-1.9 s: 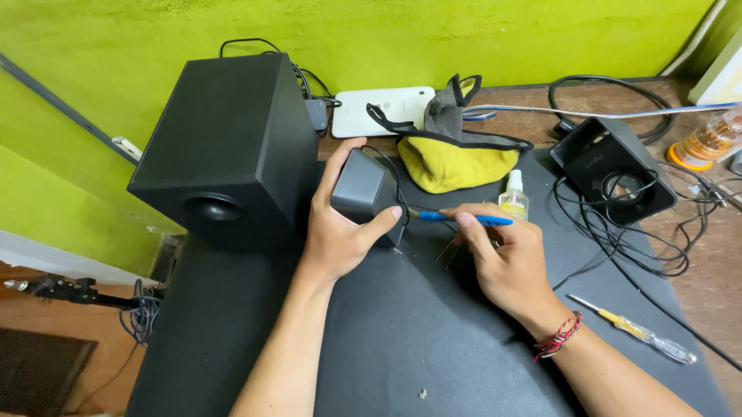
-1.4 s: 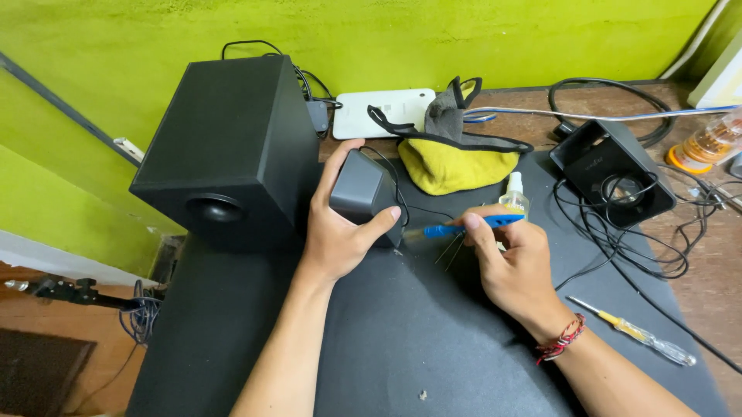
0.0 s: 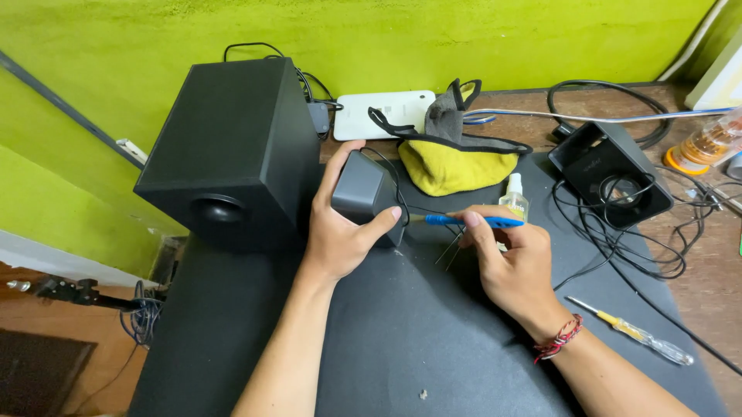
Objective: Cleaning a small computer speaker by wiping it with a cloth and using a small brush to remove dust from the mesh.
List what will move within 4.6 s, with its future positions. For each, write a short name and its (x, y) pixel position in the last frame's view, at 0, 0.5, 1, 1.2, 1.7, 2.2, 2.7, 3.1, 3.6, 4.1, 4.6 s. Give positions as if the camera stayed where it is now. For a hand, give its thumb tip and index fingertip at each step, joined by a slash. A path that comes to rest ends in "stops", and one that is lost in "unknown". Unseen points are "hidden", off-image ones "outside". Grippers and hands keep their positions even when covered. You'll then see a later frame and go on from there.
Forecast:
small black speaker: (370, 196) (369, 195) (371, 196) (371, 196) (369, 192) (380, 193) (370, 192) (382, 201) (375, 188) (380, 186) (387, 193)
small blue-handled brush: (466, 221) (468, 230) (455, 232) (466, 221) (485, 223) (476, 224) (454, 227) (454, 223) (496, 215) (445, 210) (441, 224)
left hand: (400, 212)/(366, 143) (400, 213)/(367, 145) (400, 213)/(366, 143) (400, 213)/(366, 144) (399, 197)/(352, 134) (374, 176)/(322, 144) (414, 187)/(347, 161) (392, 178)/(359, 157) (350, 161)/(339, 153) (354, 161)/(348, 151) (362, 166)/(361, 151)
right hand: (471, 214)/(457, 215) (479, 214)/(465, 225) (456, 219)/(448, 237) (474, 213)/(459, 215) (496, 210)/(475, 217) (471, 221)/(459, 220) (455, 230)/(441, 228) (455, 224)/(438, 221) (518, 212)/(494, 210) (440, 211)/(434, 201) (431, 218)/(428, 209)

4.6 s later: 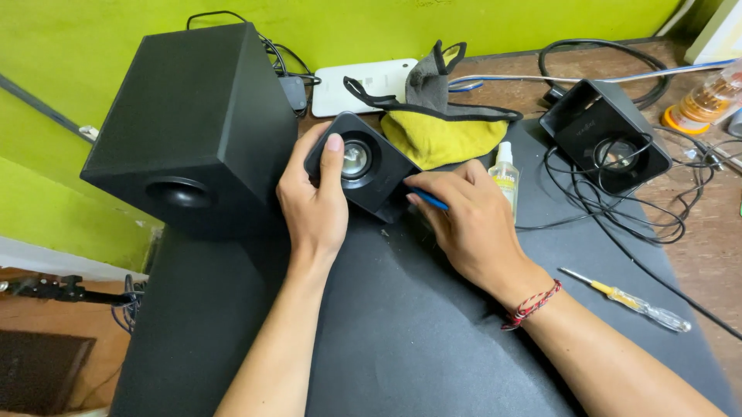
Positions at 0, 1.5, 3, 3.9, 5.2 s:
small blue-handled brush: (424, 197) (430, 199) (426, 210) (423, 205) (492, 167)
left hand: (335, 137)/(333, 122) (341, 144)/(341, 133) (337, 146)/(337, 132) (336, 147)/(333, 132) (323, 144)/(309, 118)
right hand: (413, 192)/(409, 181) (428, 190)/(425, 199) (428, 194)/(421, 200) (418, 202)/(409, 204) (508, 156)/(495, 160)

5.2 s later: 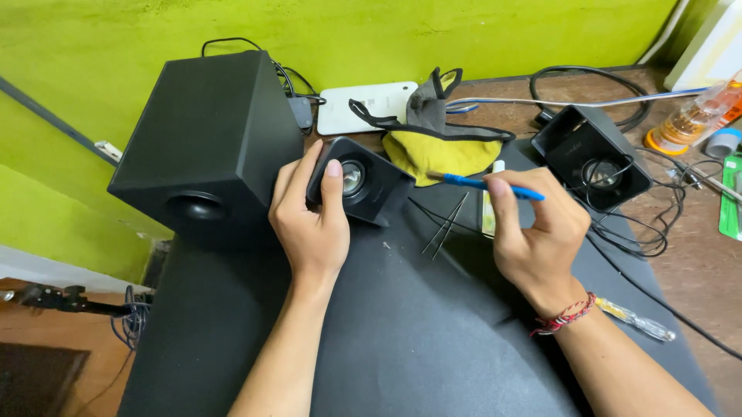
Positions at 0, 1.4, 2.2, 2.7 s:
small blue-handled brush: (485, 185) (440, 198) (418, 188) (418, 188)
left hand: (330, 163)/(318, 139) (334, 164)/(328, 145) (343, 167)/(334, 149) (328, 163)/(338, 149)
right hand: (499, 176)/(487, 180) (454, 198)/(462, 199) (446, 201)/(445, 208) (441, 207)/(444, 218)

